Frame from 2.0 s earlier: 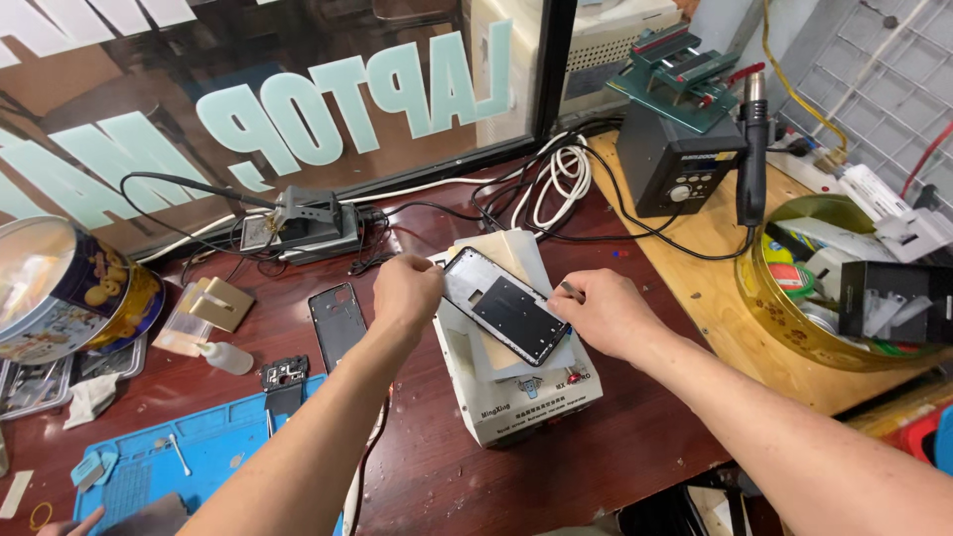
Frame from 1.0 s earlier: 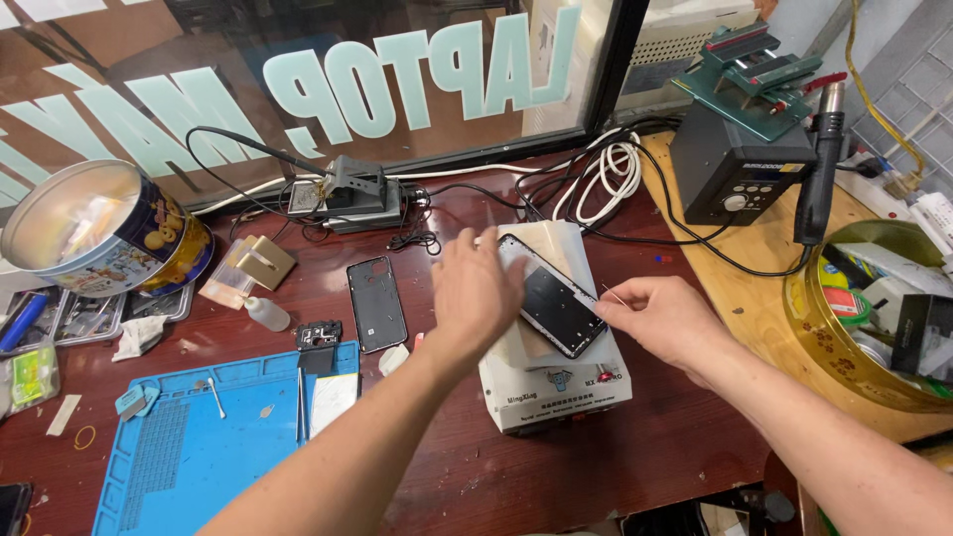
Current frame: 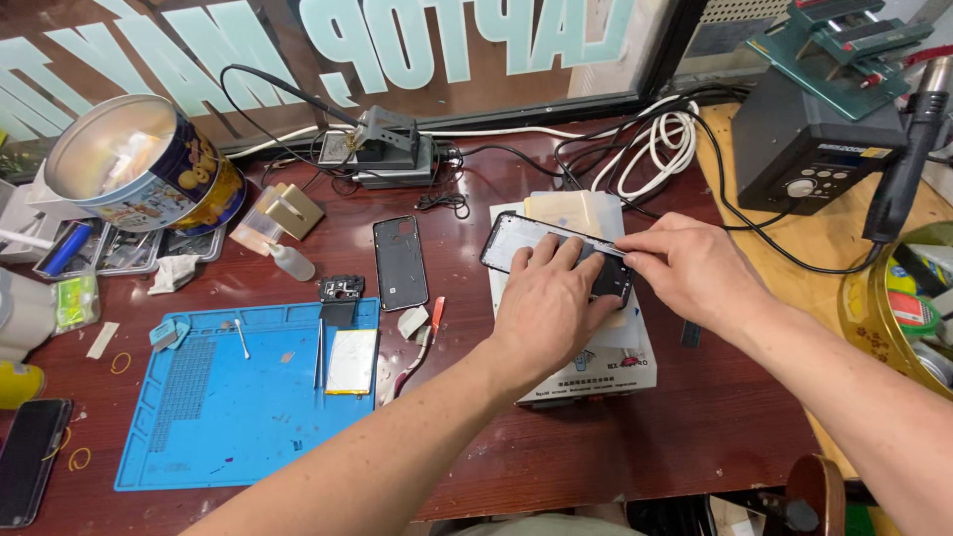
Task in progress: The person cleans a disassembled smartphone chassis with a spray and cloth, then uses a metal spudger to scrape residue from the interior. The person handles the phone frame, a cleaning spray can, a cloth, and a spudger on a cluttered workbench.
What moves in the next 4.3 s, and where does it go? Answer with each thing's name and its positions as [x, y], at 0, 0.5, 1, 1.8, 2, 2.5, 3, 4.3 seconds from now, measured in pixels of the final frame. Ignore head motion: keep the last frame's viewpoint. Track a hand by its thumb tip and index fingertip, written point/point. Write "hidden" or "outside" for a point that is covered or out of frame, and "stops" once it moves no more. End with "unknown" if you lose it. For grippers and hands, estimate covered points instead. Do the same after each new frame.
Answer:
thin flat metal spudger: [610, 247] [617, 252] [595, 246] hidden hidden hidden [408, 243] [462, 335]
left hand: [613, 306]/[596, 263] [612, 305]/[589, 262] [608, 306]/[591, 263] [611, 303]/[592, 266] [607, 306]/[593, 262] [559, 265]/[544, 248] [295, 263]/[297, 267] [213, 293]/[213, 290]
right hand: [628, 256]/[617, 242] [636, 259]/[624, 249] [607, 246]/[597, 239] [520, 208]/[514, 197] [555, 196]/[548, 184] [567, 203]/[559, 190] [405, 255]/[398, 256] [368, 283]/[372, 271]

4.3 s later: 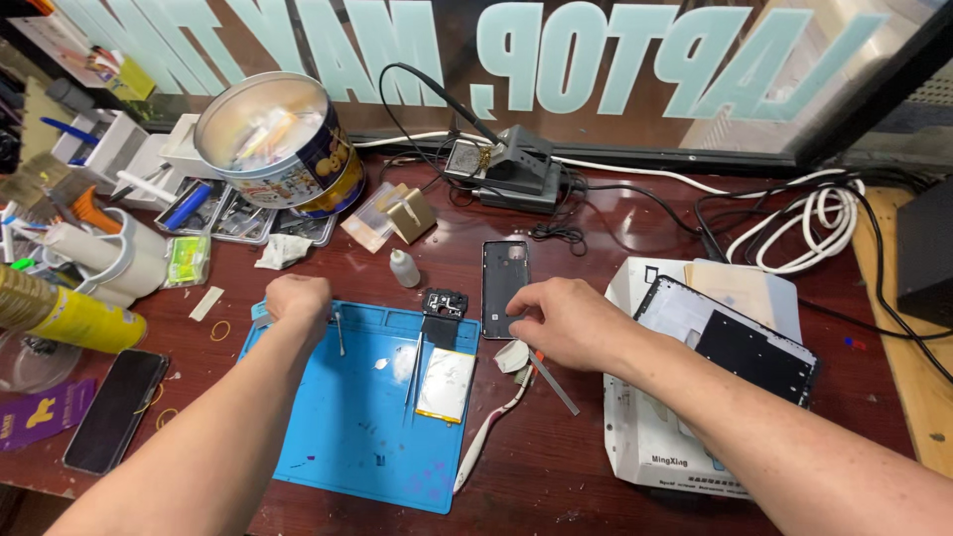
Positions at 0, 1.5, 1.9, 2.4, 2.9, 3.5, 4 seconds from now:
yellow spray can: [60, 313] [60, 313] [60, 313] [9, 306] outside [427, 211] [427, 218]
small crumpled white cloth: [283, 252] [685, 327] [514, 302] [344, 279] [427, 258] [496, 185] [431, 188]
left hand: [319, 288]/[318, 284] [685, 338]/[672, 328] [506, 316]/[501, 311] [33, 294]/outside [38, 196]/outside [470, 212]/[413, 173] [464, 210]/[419, 182]
right hand: [517, 330]/[515, 314] [725, 354]/[701, 336] [520, 316]/[511, 306] [308, 278]/[309, 273] [407, 254]/[408, 245] [485, 185]/[486, 169] [425, 179]/[417, 168]

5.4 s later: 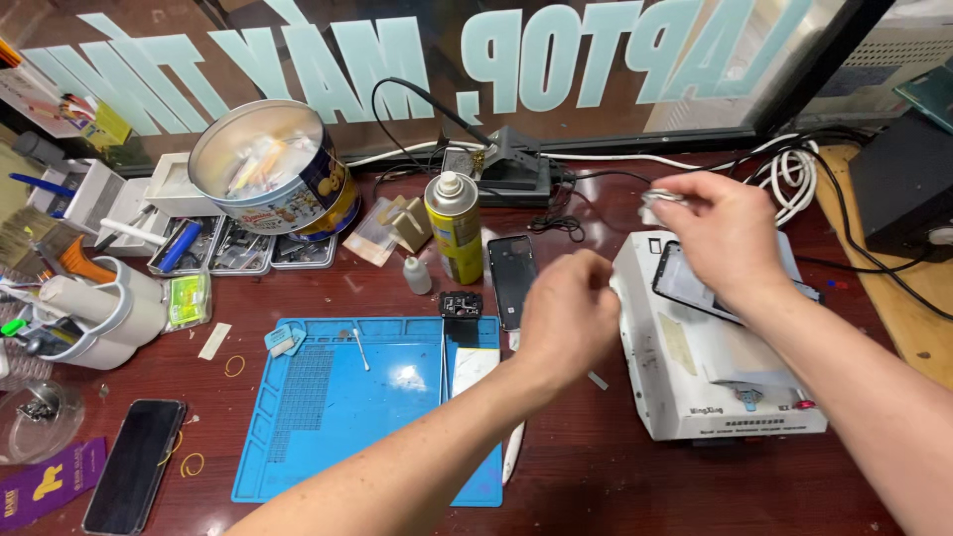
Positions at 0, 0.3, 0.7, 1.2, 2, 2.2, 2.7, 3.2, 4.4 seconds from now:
black and silver phone chassis: [722, 289] [742, 296] [748, 311] [780, 311] [769, 314] stops
small crumpled white cloth: [657, 204] [820, 243] [861, 234] [729, 249] [827, 301] [716, 239] hidden hidden hidden
left hand: [609, 291]/[604, 273] [686, 268]/[657, 247] [688, 280]/[684, 273] [866, 363]/[825, 331] [843, 368]/[790, 343] [846, 369]/[793, 345] [854, 372]/[803, 341] [848, 369]/[802, 332] [850, 369]/[798, 339]
right hand: [655, 206]/[655, 189] [817, 239]/[810, 232] [867, 232]/[855, 220] [735, 245]/[727, 236] [820, 293]/[816, 285] [729, 254]/[722, 246] [754, 264]/[746, 257] [811, 289]/[803, 278] [757, 264]/[748, 253]

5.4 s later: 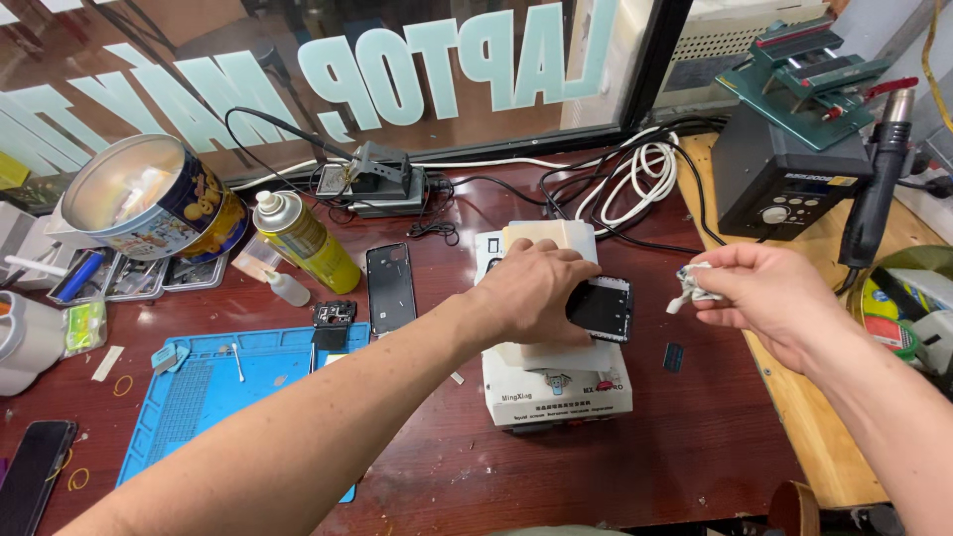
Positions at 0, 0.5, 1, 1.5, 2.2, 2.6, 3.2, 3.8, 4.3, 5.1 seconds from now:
black and silver phone chassis: [569, 304] [532, 293] [525, 295] [526, 294] [524, 292] [531, 293] [548, 287] [553, 301] stops
small crumpled white cloth: [689, 287] [565, 248] [580, 270] [610, 299] [597, 287] [628, 319] [636, 257] [552, 257] [525, 258] [529, 266]
left hand: [581, 344]/[592, 277] [567, 322]/[538, 263] [561, 324]/[536, 271] [563, 326]/[536, 271] [563, 323]/[535, 272] [568, 326]/[537, 262] [510, 274]/[518, 277] [557, 321]/[537, 292] [571, 353]/[552, 303] [575, 353]/[549, 313]
right hand: [696, 270]/[692, 271] [567, 248]/[569, 239] [575, 255]/[577, 259] [603, 285]/[604, 289] [588, 275]/[591, 278] [618, 302]/[626, 307] [639, 245]/[638, 240] [556, 255]/[554, 246] [525, 247]/[526, 246] [534, 255]/[536, 250]

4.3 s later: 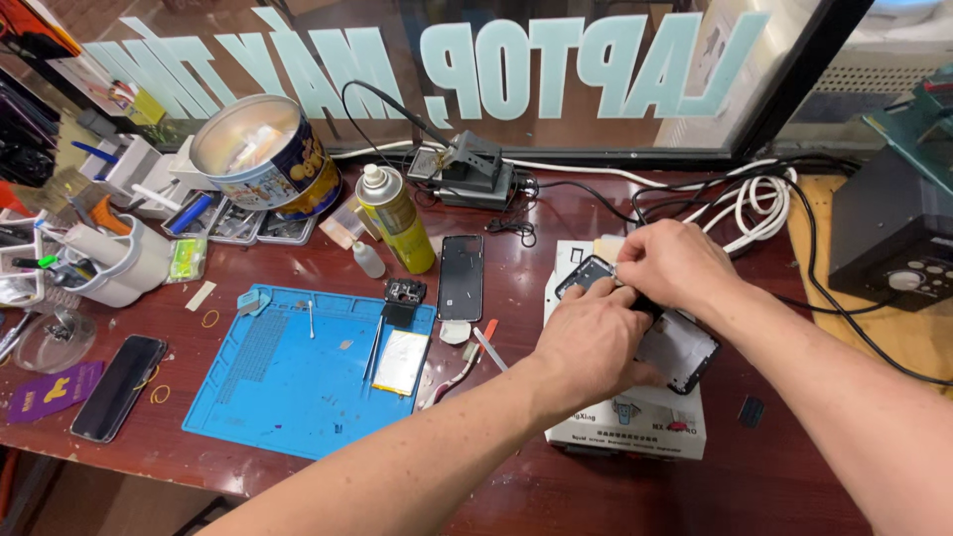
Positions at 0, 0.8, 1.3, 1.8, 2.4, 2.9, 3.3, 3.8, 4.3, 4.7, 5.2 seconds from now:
black and silver phone chassis: [637, 323] [639, 325] [647, 328] [645, 327] [657, 326] [641, 322] [639, 322] [641, 325] [639, 325] [643, 326] [652, 319]
small crumpled white cloth: [618, 277] [620, 285] [612, 275] [603, 272] [618, 271] [649, 305] [692, 315] [697, 312] [606, 270] [743, 355] [786, 328]
left hand: [656, 387]/[642, 330] [660, 388]/[637, 339] [666, 393]/[641, 352] [661, 385]/[643, 336] [674, 388]/[651, 337] [664, 386]/[643, 330] [665, 388]/[644, 324] [665, 391]/[643, 331] [666, 388]/[647, 329] [666, 392]/[640, 341] [658, 363]/[670, 282]
right hand: [620, 266]/[621, 264] [628, 276]/[630, 271] [614, 261]/[616, 261] [603, 252]/[607, 249] [617, 252]/[621, 248] [649, 291]/[654, 286] [688, 319]/[695, 312] [692, 320]/[696, 310] [611, 265]/[614, 259] [737, 342]/[748, 339] [805, 319]/[795, 312]

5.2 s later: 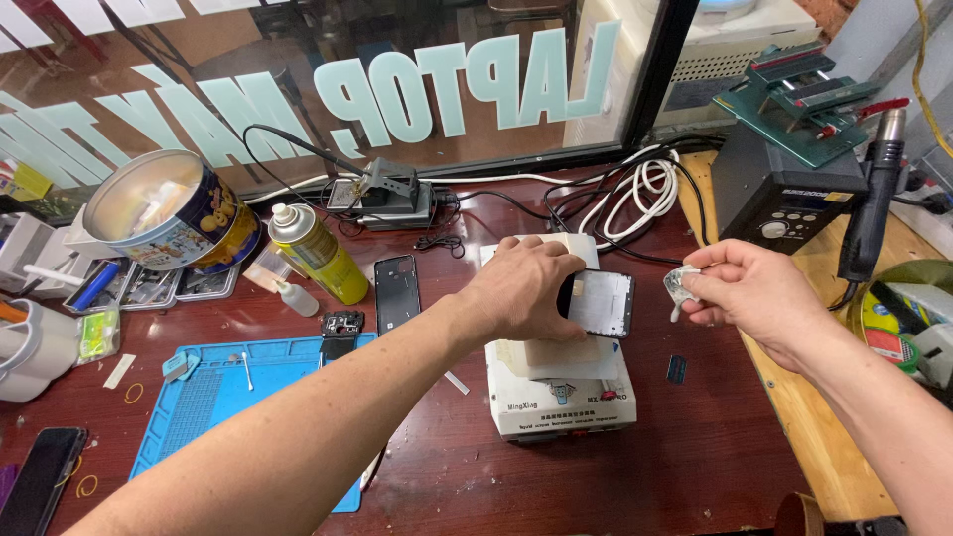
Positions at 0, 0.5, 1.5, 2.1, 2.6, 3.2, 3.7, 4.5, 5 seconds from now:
black and silver phone chassis: [566, 301] [547, 311] [538, 314] [538, 319] [538, 317] [544, 318] [543, 318] [544, 319] [536, 266]
small crumpled white cloth: [681, 289] [582, 269] hidden [614, 335] [607, 330] [638, 300] [646, 340] [665, 290] [672, 281]
left hand: [577, 339]/[576, 265] [575, 342]/[546, 298] [574, 350]/[546, 292] [580, 352]/[551, 291] [576, 350]/[547, 289] [578, 351]/[548, 286] [576, 348]/[548, 288] [560, 296]/[550, 277] [541, 247]/[543, 231]
right hand: [692, 277]/[685, 274] [582, 266]/[584, 259] [588, 279]/[596, 279] [607, 310]/[619, 315] [601, 306]/[613, 303] [629, 282]/[634, 287] [631, 321]/[636, 325] [657, 285]/[655, 284] [670, 274]/[666, 267]

